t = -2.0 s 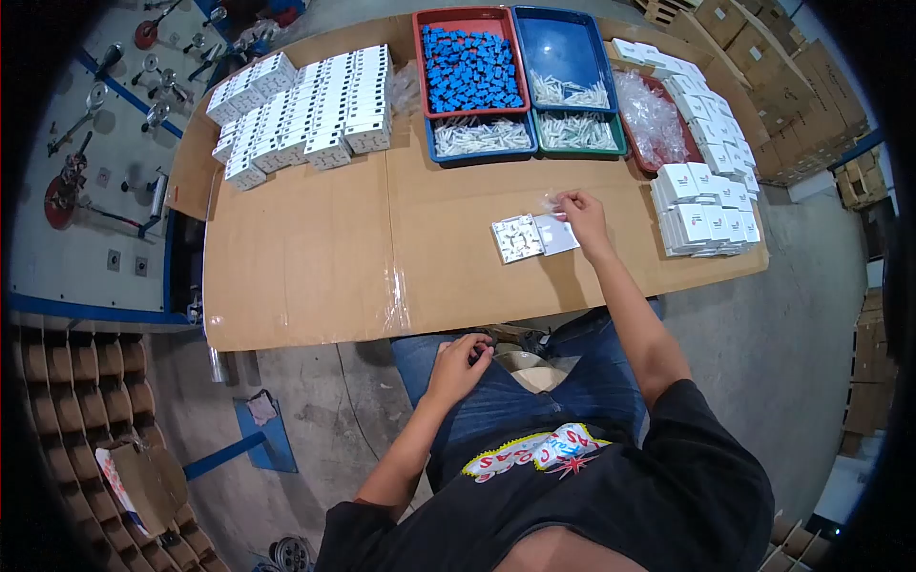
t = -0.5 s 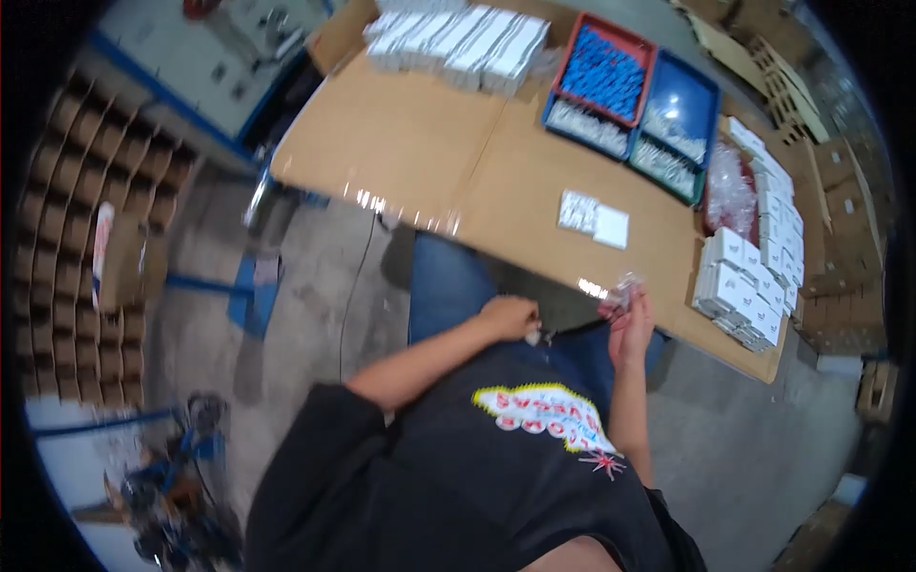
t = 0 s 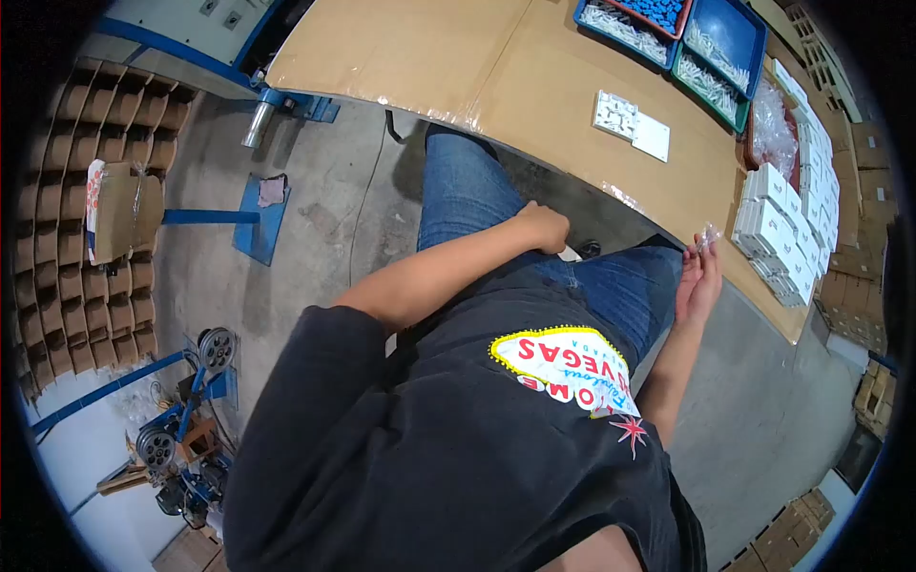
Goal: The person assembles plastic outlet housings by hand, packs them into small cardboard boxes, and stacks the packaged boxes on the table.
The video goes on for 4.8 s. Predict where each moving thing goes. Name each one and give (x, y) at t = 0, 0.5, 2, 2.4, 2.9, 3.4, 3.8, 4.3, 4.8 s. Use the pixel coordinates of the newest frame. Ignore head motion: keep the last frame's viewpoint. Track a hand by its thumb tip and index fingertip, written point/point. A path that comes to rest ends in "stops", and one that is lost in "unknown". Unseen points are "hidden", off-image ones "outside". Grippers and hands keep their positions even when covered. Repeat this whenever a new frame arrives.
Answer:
small clear plastic bag: (708, 236) (727, 132) (715, 146) (710, 171) (736, 139) hidden hidden hidden hidden
white outlet housing base: (615, 114) (615, 114) (615, 114) (615, 114) (615, 114) (616, 132) (609, 128) (634, 147) (623, 142)
white housing cover with logo: (651, 137) (651, 137) (651, 137) (651, 137) (651, 137) (652, 147) (633, 149) (660, 151) (694, 150)
left hand: (559, 250)/(553, 240) (560, 268)/(560, 267) (616, 240)/(599, 240) (613, 179)/(614, 183) (629, 143)/(617, 90) (631, 149)/(618, 98) (632, 137)/(629, 124) (634, 117)/(657, 130) (623, 114)/(641, 112)
right hand: (706, 248)/(706, 234) (732, 141)/(731, 138) (728, 162)/(723, 163) (716, 184)/(713, 184) (732, 132)/(736, 131) (665, 146)/(680, 143) (642, 142)/(664, 134) (666, 155)/(671, 135) (732, 153)/(697, 126)

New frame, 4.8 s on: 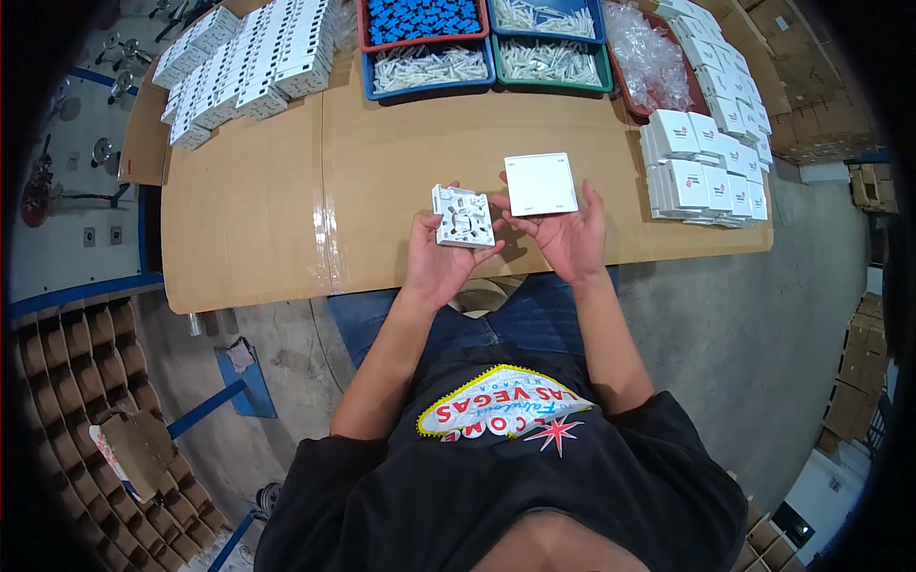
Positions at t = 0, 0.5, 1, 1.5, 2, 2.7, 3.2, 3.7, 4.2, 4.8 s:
white outlet housing base: (464, 219) (470, 228) (454, 234) (442, 224) (444, 236) (447, 234) (464, 242) (472, 238) (483, 211) (480, 220)
white housing cover with logo: (541, 184) (534, 184) (473, 227) (467, 222) (454, 235) (456, 238) (475, 244) (476, 234) (479, 223) (479, 232)
left hand: (438, 213)/(461, 183) (439, 201)/(477, 193) (430, 203)/(482, 202) (394, 193)/(465, 190) (425, 200)/(474, 205) (439, 216)/(471, 219) (483, 254)/(495, 245) (493, 253)/(499, 249) (456, 218)/(441, 178) (467, 232)/(464, 209)
right hand: (583, 177)/(529, 163) (561, 187)/(525, 161) (508, 250)/(467, 189) (490, 255)/(471, 193) (481, 266)/(453, 217) (481, 269)/(450, 220) (476, 195)/(472, 205) (483, 188)/(484, 189) (497, 225)/(497, 200) (495, 234)/(497, 214)

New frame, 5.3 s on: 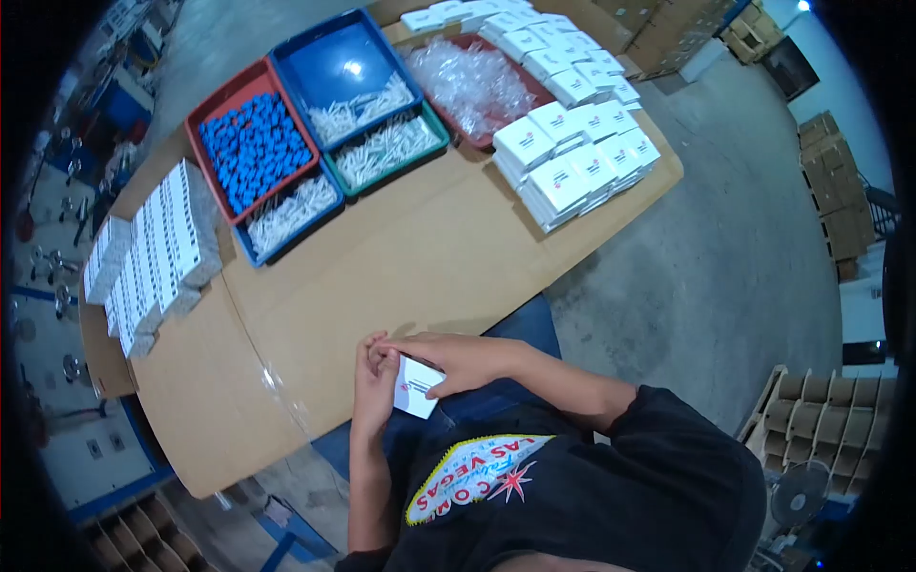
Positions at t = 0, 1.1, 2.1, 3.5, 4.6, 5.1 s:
white outlet housing base: (414, 390) (622, 124) hidden hidden hidden hidden
white housing cover with logo: (418, 386) (626, 116) (613, 120) stops
stack of white outlet housings: (114, 240) (114, 240) (114, 240) (111, 248) (288, 368) (310, 377)
white outlet housing base: hidden hidden hidden (113, 234) (278, 356) (302, 353)
white housing cover with logo: hidden hidden hidden hidden (265, 342) (286, 343)
left hand: (397, 352)/(384, 334) (390, 329)/(387, 313) (224, 393)/(214, 388) (219, 403)/(202, 401) (274, 387)/(230, 371) (290, 372)/(267, 355)
right hand: (437, 397)/(383, 345) (616, 123)/(635, 111) (388, 225)/(376, 204) (116, 248)/(107, 222) (316, 362)/(267, 346) (307, 377)/(293, 341)

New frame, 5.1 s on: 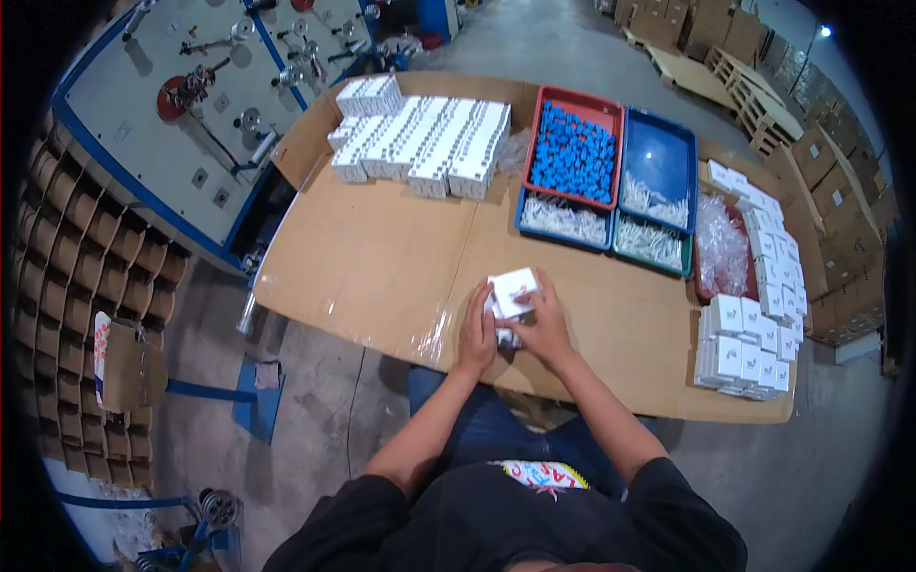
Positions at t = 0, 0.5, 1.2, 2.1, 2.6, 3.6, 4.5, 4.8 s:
white outlet housing base: (517, 309) (541, 307) (563, 346) (562, 346) (561, 352) (527, 346) (536, 363) (554, 365)
white housing cover with logo: (515, 292) (549, 298) (569, 348) (568, 347) (608, 339) stops
small clear plastic bag: hidden hidden hidden hidden (550, 354) (525, 346) (533, 359) (553, 362)
left hand: (492, 310)/(488, 284) (492, 307)/(477, 284) (559, 321)/(580, 334) (561, 324)/(577, 331) (551, 333)/(572, 326) (533, 356)/(531, 328) (520, 343)/(535, 333) (544, 344)/(558, 338)
right hand: (501, 326)/(520, 295) (540, 321)/(563, 284) (557, 360)/(576, 322) (566, 355)/(573, 324) (633, 323)/(620, 323) (581, 347)/(580, 340) (542, 351)/(543, 349) (562, 364)/(562, 356)

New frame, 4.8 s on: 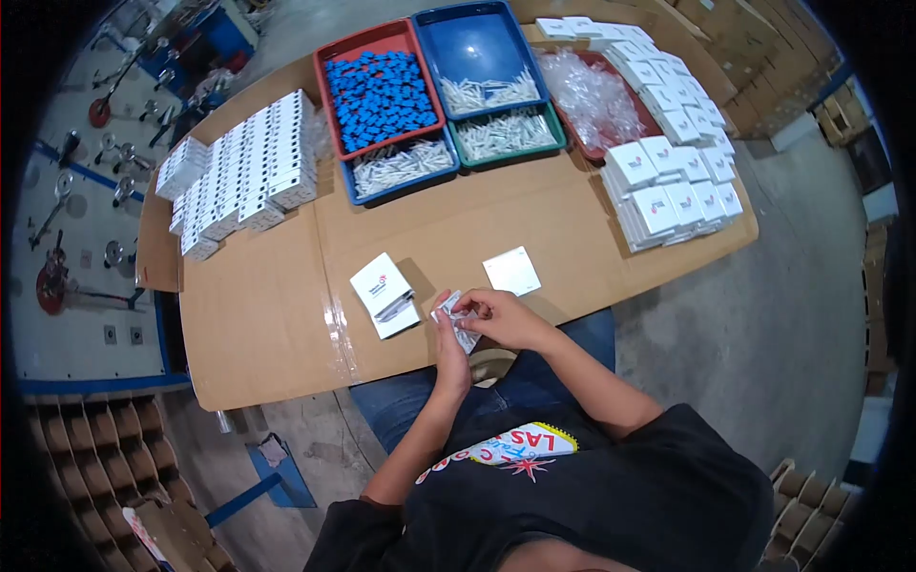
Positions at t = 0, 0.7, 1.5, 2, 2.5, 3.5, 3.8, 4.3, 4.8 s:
white outlet housing base: (459, 323) (451, 329) (466, 316) (460, 315) (462, 312) (467, 317) (519, 260) (532, 266) (532, 266)
white housing cover with logo: (511, 272) (500, 276) (501, 285) (498, 274) (498, 274) (479, 310) (524, 254) (532, 253) (532, 253)
small clear plastic bag: (461, 317) (464, 250) stops
white outlet housing base: (391, 306) (391, 306) (391, 306) (391, 306) (391, 306) (391, 306) (393, 301) (439, 313) (448, 356)
white housing cover with logo: (379, 283) (379, 283) (379, 283) (379, 283) (379, 283) (379, 283) (380, 283) (440, 301) (453, 349)
left hand: (434, 311)/(450, 292) (419, 317)/(441, 300) (435, 302)/(469, 291) (429, 304)/(466, 294) (430, 300)/(469, 295) (447, 302)/(482, 313) (391, 301)/(361, 277) (450, 336)/(417, 282) (421, 326)/(459, 320)
right hand: (463, 321)/(460, 311) (491, 276)/(499, 254) (510, 261)/(499, 259) (514, 251)/(479, 248) (514, 246)/(474, 248) (475, 334)/(462, 293) (516, 276)/(517, 235) (435, 316)/(441, 273) (456, 371)/(428, 327)

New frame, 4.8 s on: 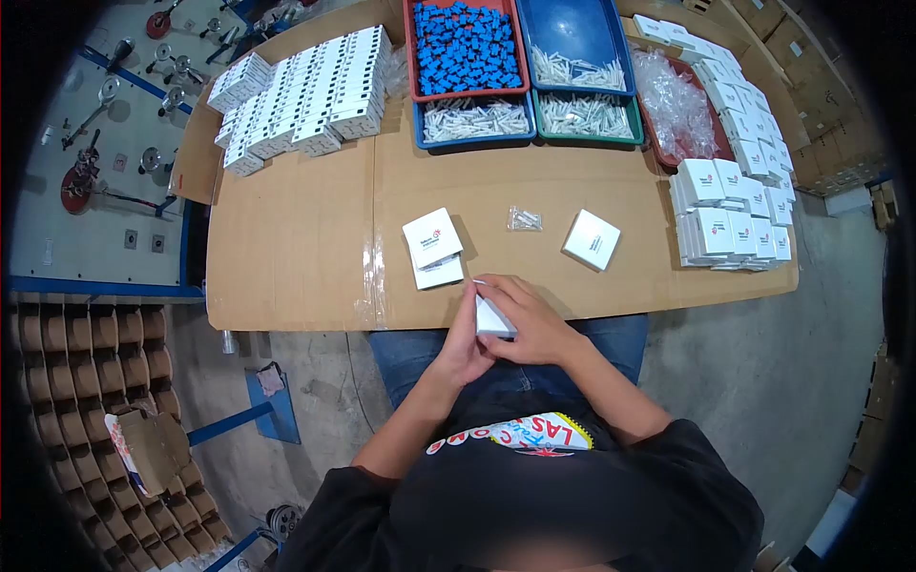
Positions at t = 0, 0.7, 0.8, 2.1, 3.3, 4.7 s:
white outlet housing base: (484, 322) (486, 302) (486, 304) (476, 290) (440, 296) (451, 300)
white housing cover with logo: (494, 316) (498, 299) (497, 299) (522, 243) stops
left hand: (467, 284)/(506, 288) (472, 274)/(505, 272) (470, 275)/(503, 272) (488, 303)/(479, 267) (442, 313)/(426, 274) (451, 320)/(449, 281)
right hand: (493, 339)/(477, 286) (488, 317)/(489, 272) (486, 318)/(487, 275) (485, 276)/(490, 260) (449, 284)/(445, 259) (459, 290)/(452, 270)

